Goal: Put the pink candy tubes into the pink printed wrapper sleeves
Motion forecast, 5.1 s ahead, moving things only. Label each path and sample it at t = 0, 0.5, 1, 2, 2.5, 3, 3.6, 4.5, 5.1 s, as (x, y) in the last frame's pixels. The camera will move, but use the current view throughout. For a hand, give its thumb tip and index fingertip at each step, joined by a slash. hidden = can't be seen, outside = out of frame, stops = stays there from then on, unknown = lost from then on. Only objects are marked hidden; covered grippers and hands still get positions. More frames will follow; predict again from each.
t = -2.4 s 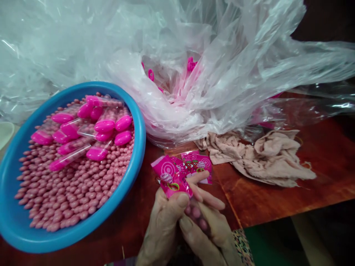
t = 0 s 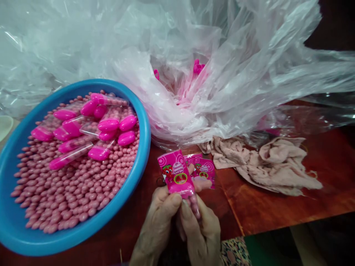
clear candy tube with pink cap: (188, 198) (190, 196) (194, 193) (195, 198) (203, 197) (200, 199) (198, 193) (210, 188) (210, 189)
pink printed wrapper sleeve: (176, 173) (174, 171) (172, 170) (177, 184) (188, 186) (183, 186) (179, 182) (174, 180) (179, 198)
left hand: (183, 191)/(202, 191) (184, 181)/(196, 173) (182, 181)/(196, 178) (177, 175)/(171, 174) (186, 188)/(186, 188) (193, 186)/(196, 185) (182, 172)/(183, 181) (178, 168)/(177, 173) (183, 185)/(183, 184)
right hand: (181, 202)/(182, 217) (180, 199)/(176, 209) (183, 195)/(183, 204) (187, 202)/(188, 205) (195, 200)/(193, 201) (190, 202)/(191, 204) (188, 194)/(189, 201) (200, 183)/(197, 169) (211, 199)/(194, 185)

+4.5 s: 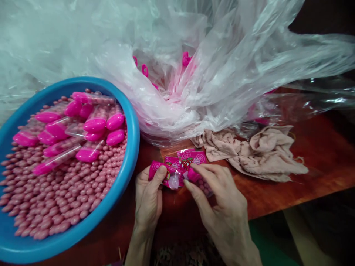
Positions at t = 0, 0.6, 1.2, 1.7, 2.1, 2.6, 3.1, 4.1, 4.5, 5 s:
clear candy tube with pink cap: (201, 182) (200, 183) (200, 183) (200, 183) (203, 182) (211, 185) (212, 174) (210, 173) (208, 199) (201, 202)
pink printed wrapper sleeve: (166, 177) (171, 193) (171, 188) (166, 189) (159, 181) (164, 181) (174, 186) (169, 183) (168, 180) (174, 186)
left hand: (169, 164)/(168, 170) (174, 181)/(174, 180) (172, 181)/(172, 185) (170, 177)/(168, 179) (155, 169)/(152, 171) (162, 171)/(158, 172) (178, 178)/(176, 175) (169, 164)/(168, 169) (166, 164)/(166, 169) (171, 167)/(173, 177)
right hand: (192, 177)/(189, 164) (203, 193)/(186, 180) (176, 194)/(181, 207) (182, 199)/(177, 206) (201, 182)/(207, 172) (204, 183)/(209, 174) (184, 187)/(180, 181) (207, 175)/(211, 163) (202, 198)/(207, 182) (200, 205)/(199, 187)

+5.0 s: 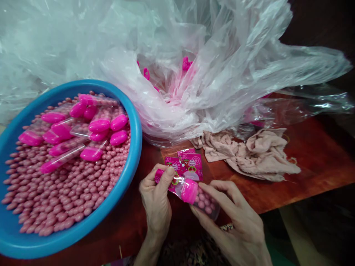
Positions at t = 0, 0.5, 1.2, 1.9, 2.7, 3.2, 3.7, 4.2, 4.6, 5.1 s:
clear candy tube with pink cap: (200, 199) (201, 196) (208, 196) (200, 193) (203, 198) (201, 198) (207, 191) (206, 194) (206, 198) (206, 194)
pink printed wrapper sleeve: (174, 184) (177, 184) (183, 184) (178, 182) (180, 186) (179, 186) (186, 178) (188, 171) (192, 172) (192, 171)
left hand: (171, 167)/(173, 176) (178, 170)/(179, 178) (196, 197)/(196, 184) (191, 195)/(194, 180) (189, 198)/(191, 178) (195, 208)/(195, 190) (189, 194)/(187, 166) (196, 188)/(193, 187) (196, 185)/(195, 184) (199, 186)/(198, 183)
right hand: (199, 202)/(198, 185) (200, 201)/(197, 183) (203, 202)/(203, 185) (201, 202)/(196, 176) (202, 203)/(195, 182) (203, 202)/(194, 183) (204, 195)/(205, 180) (201, 193)/(206, 175) (196, 192)/(202, 182) (197, 191)/(200, 180)

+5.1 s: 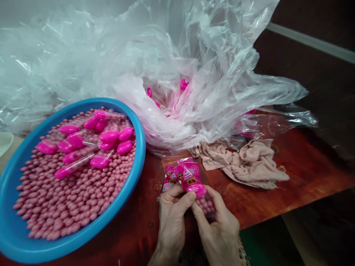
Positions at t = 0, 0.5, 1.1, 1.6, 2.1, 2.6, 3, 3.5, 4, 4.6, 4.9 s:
clear candy tube with pink cap: (202, 199) (197, 198) (191, 201) (190, 196) (191, 201) (176, 205) (178, 223) (171, 217) (171, 190) (173, 193) (178, 198)
pink printed wrapper sleeve: (190, 177) (184, 176) (186, 180) (185, 177) (184, 179) (177, 181) (186, 195) (182, 195) (166, 169) (162, 171) (169, 173)
left hand: (197, 192)/(195, 188) (191, 191)/(196, 189) (180, 190)/(186, 206) (187, 197)/(191, 194) (183, 193)/(189, 195) (174, 188)/(174, 191) (179, 199)/(182, 203) (173, 197)/(176, 198) (167, 178)/(165, 175) (168, 178)/(170, 177) (174, 181)/(179, 185)
right hand: (196, 198)/(198, 188) (193, 200)/(191, 181) (187, 200)/(188, 184) (189, 197)/(187, 181) (188, 204)/(192, 182) (202, 186)/(192, 173) (190, 172)/(191, 189) (180, 202)/(179, 198) (172, 199)/(174, 185) (170, 198)/(168, 204) (179, 206)/(175, 206)

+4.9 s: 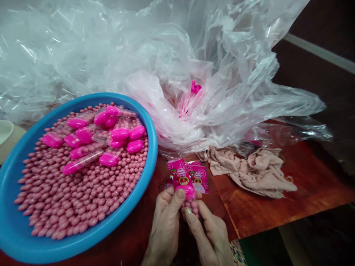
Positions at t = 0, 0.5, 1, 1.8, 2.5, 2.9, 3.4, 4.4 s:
clear candy tube with pink cap: (189, 202) (194, 208) (186, 207) (185, 203) (187, 210) (186, 201) (186, 202) (184, 208)
pink printed wrapper sleeve: (181, 177) (182, 184) (177, 181) (176, 179) (181, 180) (178, 177) (176, 177) (172, 179)
left hand: (187, 185)/(191, 190) (185, 194)/(197, 195) (173, 187)/(188, 185) (172, 186)/(193, 186) (182, 194)/(198, 191) (177, 188)/(192, 188) (178, 187)/(194, 186) (187, 193)/(193, 209)
right hand: (189, 211)/(183, 210) (191, 211)/(181, 217) (192, 207)/(179, 214) (192, 205)/(184, 200) (194, 214)/(185, 209) (190, 206)/(179, 202) (191, 215)/(178, 212) (181, 217)/(171, 204)

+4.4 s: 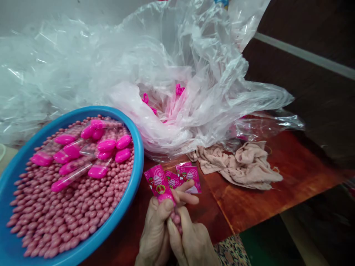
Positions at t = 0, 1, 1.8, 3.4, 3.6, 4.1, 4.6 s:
clear candy tube with pink cap: (172, 211) (177, 216) (181, 205) hidden (209, 187) (212, 177) (212, 177)
pink printed wrapper sleeve: (159, 184) (164, 189) (166, 184) (162, 183) (156, 186) (176, 194) (178, 195)
left hand: (172, 197)/(179, 212) (158, 194)/(185, 191) (170, 179)/(185, 184) (160, 181)/(175, 179) (154, 182)/(172, 176) (172, 188)/(181, 177) (175, 191)/(172, 188)
right hand: (170, 221)/(163, 208) (180, 207)/(167, 218) (177, 206)/(171, 209) unknown

